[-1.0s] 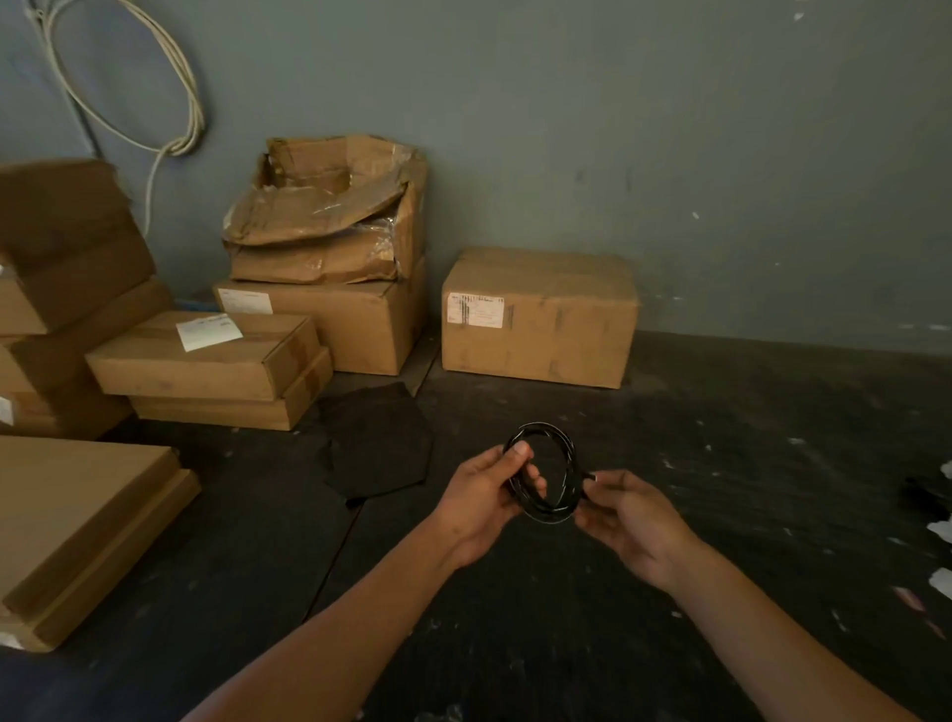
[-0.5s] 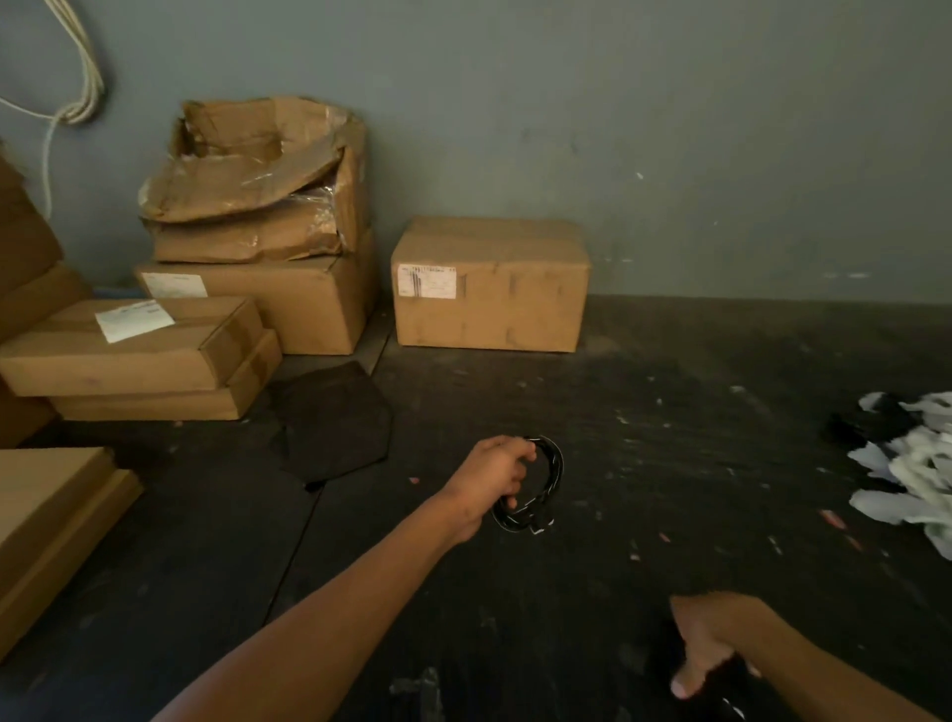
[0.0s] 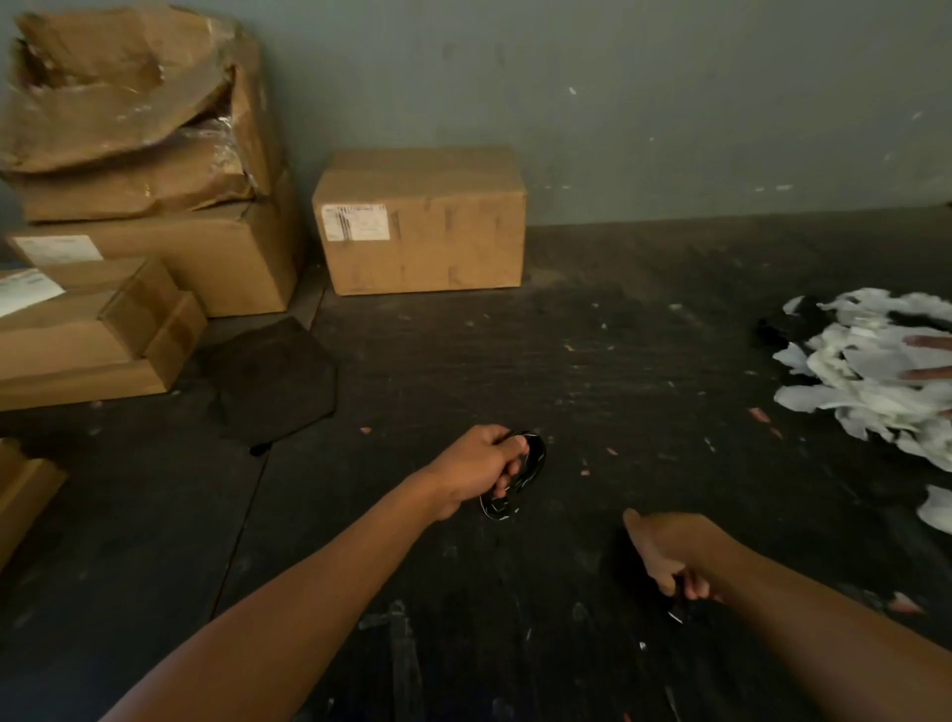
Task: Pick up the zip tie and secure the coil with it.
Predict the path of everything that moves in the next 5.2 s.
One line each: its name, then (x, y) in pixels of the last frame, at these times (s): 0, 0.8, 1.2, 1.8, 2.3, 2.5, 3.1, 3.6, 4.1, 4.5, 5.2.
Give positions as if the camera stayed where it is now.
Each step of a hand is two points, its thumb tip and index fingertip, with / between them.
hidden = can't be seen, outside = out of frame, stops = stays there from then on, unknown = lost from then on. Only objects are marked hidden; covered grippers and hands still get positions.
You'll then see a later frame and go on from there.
coiled black cable: (513, 476) (472, 454) (457, 432) (445, 442) (417, 435) (413, 421) (424, 395) (412, 386) (431, 413) (437, 422) (417, 404)
black zip tie: (677, 600) (496, 404) (469, 375) (452, 384) (433, 381) (426, 382) (447, 373) (427, 413) (425, 394) (431, 394) (425, 389)
left hand: (520, 438)/(529, 451) (479, 405)/(491, 408) (457, 376)/(472, 386) (446, 369)/(458, 387) (414, 372)/(428, 388) (402, 364)/(419, 381) (413, 344)/(423, 348) (384, 334)/(392, 345) (417, 358)/(427, 370) (421, 368)/(431, 378) (411, 374)/(406, 368)
right hand: (674, 584)/(623, 503) (498, 408)/(502, 384) (474, 373)/(470, 358) (457, 380)/(457, 361) (446, 378)/(436, 369) (444, 391)/(412, 375) (447, 387)/(447, 371) (424, 417)/(420, 430) (421, 397)/(421, 401) (427, 399)/(419, 401) (428, 408)/(419, 381)

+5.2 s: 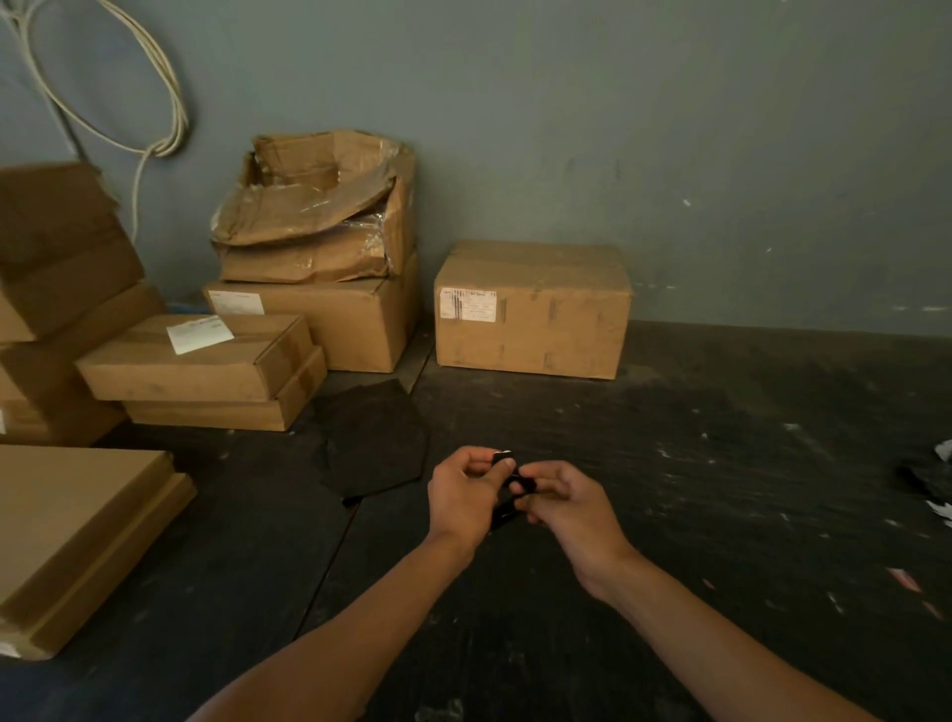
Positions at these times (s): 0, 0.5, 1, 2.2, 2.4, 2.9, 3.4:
coiled black cable: (509, 493) (524, 495) (523, 499) (533, 454) (538, 473) (544, 559) (548, 574)
left hand: (506, 462)/(502, 454) (510, 462)/(524, 453) (513, 462)/(511, 444) (501, 464)/(497, 433) (510, 477)/(508, 453) (519, 560)/(519, 539) (517, 556)/(516, 549)
right hand: (520, 501)/(516, 472) (531, 469)/(524, 463) (529, 470)/(531, 457) (584, 448)/(565, 431) (572, 469)/(569, 452) (574, 559)/(572, 544) (575, 561)/(572, 557)

